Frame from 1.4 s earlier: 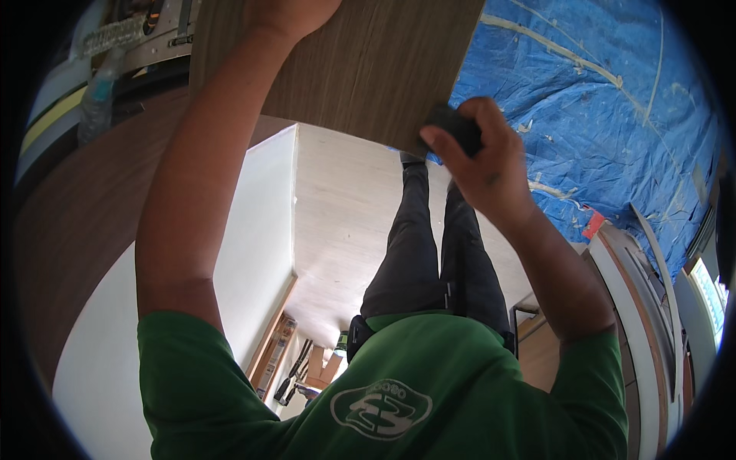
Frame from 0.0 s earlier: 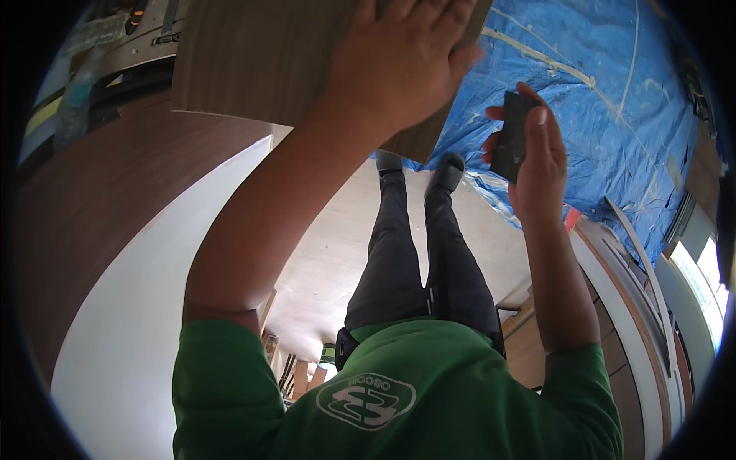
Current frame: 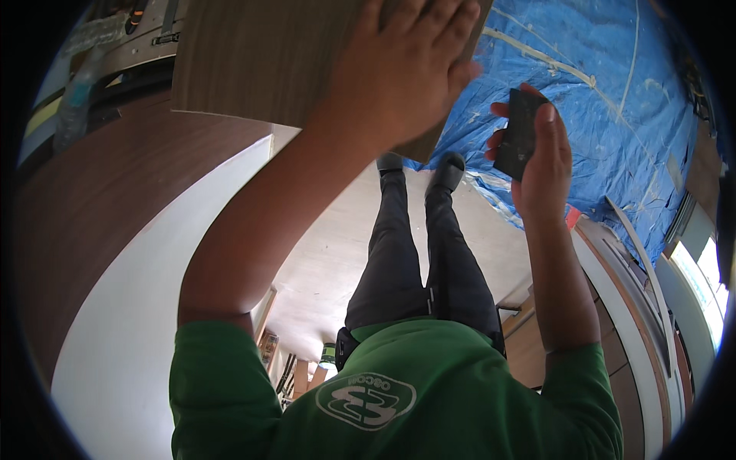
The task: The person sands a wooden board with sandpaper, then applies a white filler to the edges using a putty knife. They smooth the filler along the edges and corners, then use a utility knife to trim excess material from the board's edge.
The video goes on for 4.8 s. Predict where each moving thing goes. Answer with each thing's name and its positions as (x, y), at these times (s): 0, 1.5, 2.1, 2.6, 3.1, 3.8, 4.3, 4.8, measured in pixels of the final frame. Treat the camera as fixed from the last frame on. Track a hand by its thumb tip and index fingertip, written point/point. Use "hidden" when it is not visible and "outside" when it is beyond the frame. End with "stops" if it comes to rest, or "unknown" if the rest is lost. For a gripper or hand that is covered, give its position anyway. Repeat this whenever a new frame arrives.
dark folded sandpaper: (519, 133) (469, 86) (410, 156) (421, 102) (402, 132) (511, 35) (536, 140) (533, 143)
left hand: (472, 72)/(465, 5) outside outside outside outside (393, 13)/outside (411, 147)/(445, 45) (411, 143)/(426, 34)
right hand: (544, 107)/(517, 90) (447, 118)/(464, 73) (417, 187)/(411, 149) (433, 146)/(413, 106) (417, 156)/(407, 126) (488, 57)/(515, 7) (518, 157)/(545, 128) (516, 159)/(541, 132)

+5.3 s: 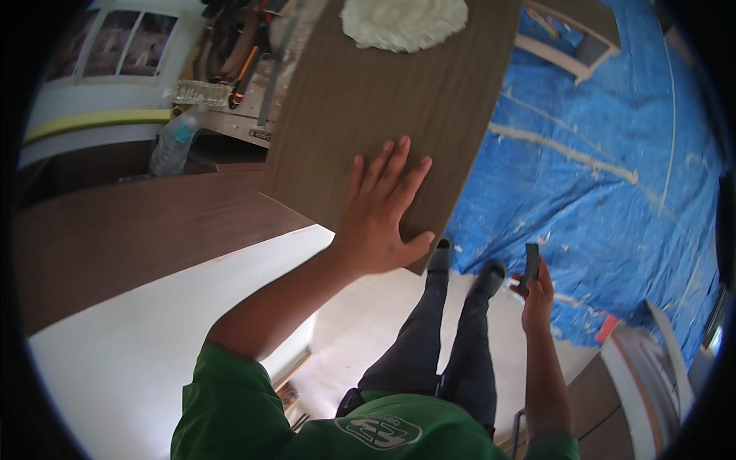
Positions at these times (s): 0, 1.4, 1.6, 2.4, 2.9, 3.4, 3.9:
dark folded sandpaper: (530, 267) (288, 65) stops
flat steel ruler with taped tip: hidden hidden hidden (237, 77) hidden (595, 163) (486, 157)
left hand: (427, 233)/(423, 156) (395, 73)/(381, 54) (394, 71)/(379, 52) (400, 77)/(379, 49) (396, 81)/(373, 55) (386, 81)/(362, 55) (380, 76)/(353, 47)
right hand: (530, 280)/(537, 254) (290, 105)/(278, 113) (290, 109)/(282, 114) (245, 128)/(224, 136) unknown

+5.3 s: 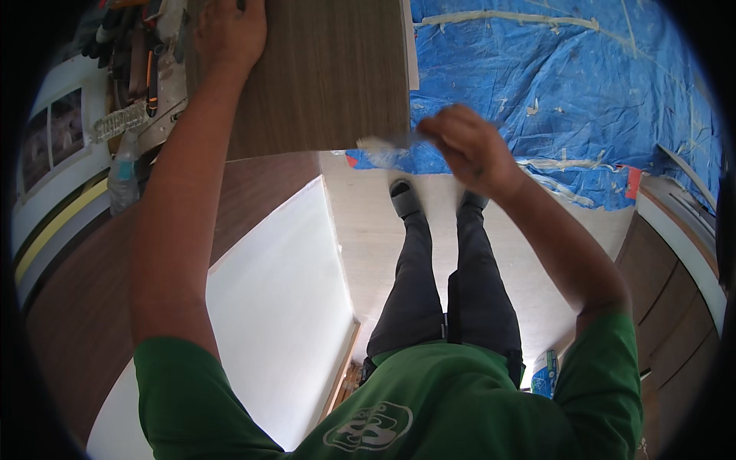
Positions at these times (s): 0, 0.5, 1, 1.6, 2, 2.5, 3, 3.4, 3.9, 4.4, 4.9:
flat steel ruler with taped tip: (405, 140) (393, 63) (436, 81) (482, 100) (443, 96) (442, 100) (440, 109) (445, 115) (448, 105) (444, 89) (441, 86)
right hand: (428, 135)/(419, 126) (413, 88)/(408, 79) (417, 113)/(420, 106) (444, 104)/(446, 109) (399, 114)/(419, 115) (402, 118)/(417, 111) (403, 122)/(417, 114) (408, 125)/(420, 116) (412, 111)/(423, 113) (426, 115)/(431, 109) (423, 113)/(430, 102)

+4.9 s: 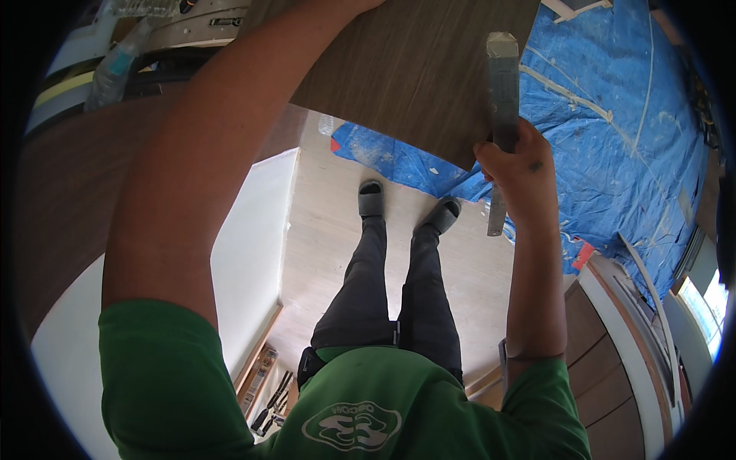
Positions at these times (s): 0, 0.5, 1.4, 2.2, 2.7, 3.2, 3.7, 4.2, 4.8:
flat steel ruler with taped tip: (504, 130) (508, 129) (514, 131) (513, 141) (514, 136) (509, 134) (509, 133) (512, 137) (546, 213)
right hand: (480, 144)/(485, 136) (484, 147)/(487, 140) (480, 142)/(489, 142) (482, 146)/(487, 144) (489, 148)/(487, 137) (485, 146)/(488, 137) (476, 132)/(487, 139) (491, 119)/(490, 134) (529, 199)/(528, 206)

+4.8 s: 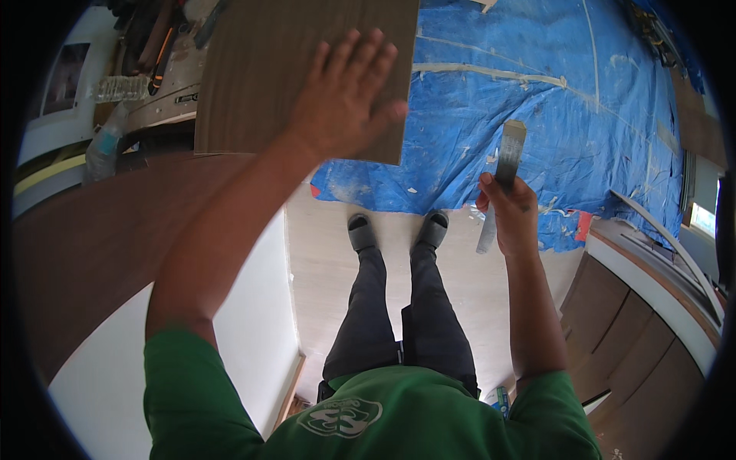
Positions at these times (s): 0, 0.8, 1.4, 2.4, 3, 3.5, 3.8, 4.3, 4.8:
flat steel ruler with taped tip: (503, 184) (488, 249) (497, 256) (497, 308) (489, 137) (202, 9) (197, 35) (208, 46) (210, 25)
long black-handled file: hidden hidden hidden hidden (180, 10) (180, 10) (180, 10) outside outside
left hand: (399, 109)/(391, 51) (385, 155)/(395, 108) (370, 159)/(393, 113) (392, 160)/(396, 116) (273, 58)/(271, 50) (188, 69)/(189, 59) (181, 89)/(179, 79) (190, 97)/(189, 76) (190, 81)/(183, 67)
right hand: (481, 176)/(483, 184) (475, 237)/(474, 244) (484, 247)/(483, 252) (482, 292)/(485, 292) (472, 114)/(465, 116) outside/(209, 3) (173, 12)/(185, 0) (208, 1)/outside (317, 27)/outside

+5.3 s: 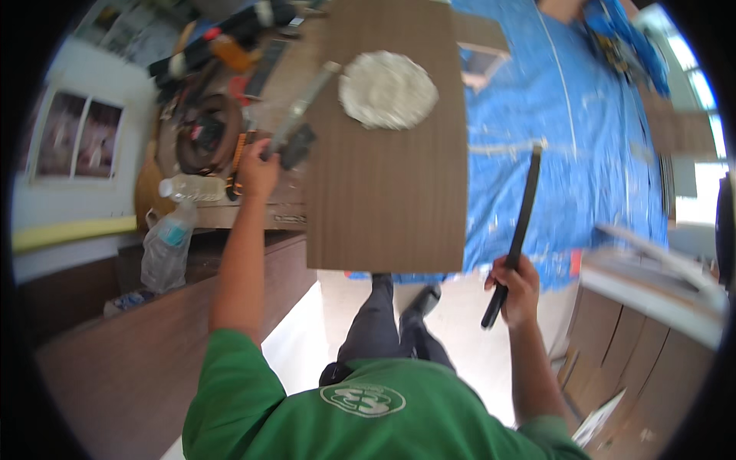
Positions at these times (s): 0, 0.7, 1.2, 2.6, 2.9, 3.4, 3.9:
long black-handled file: (519, 237) (461, 274) (447, 284) (433, 291) (434, 286) (435, 280) (438, 279)
left hand: (273, 157)/(265, 141) (440, 175)/(447, 150) (441, 166)/(442, 138) stops
right hand: (500, 267)/(497, 255) (448, 285)/(445, 268) (437, 304)/(430, 300) (426, 312)/(437, 283) (428, 303)/(440, 276) (433, 296)/(437, 271) (437, 298)/(443, 271)

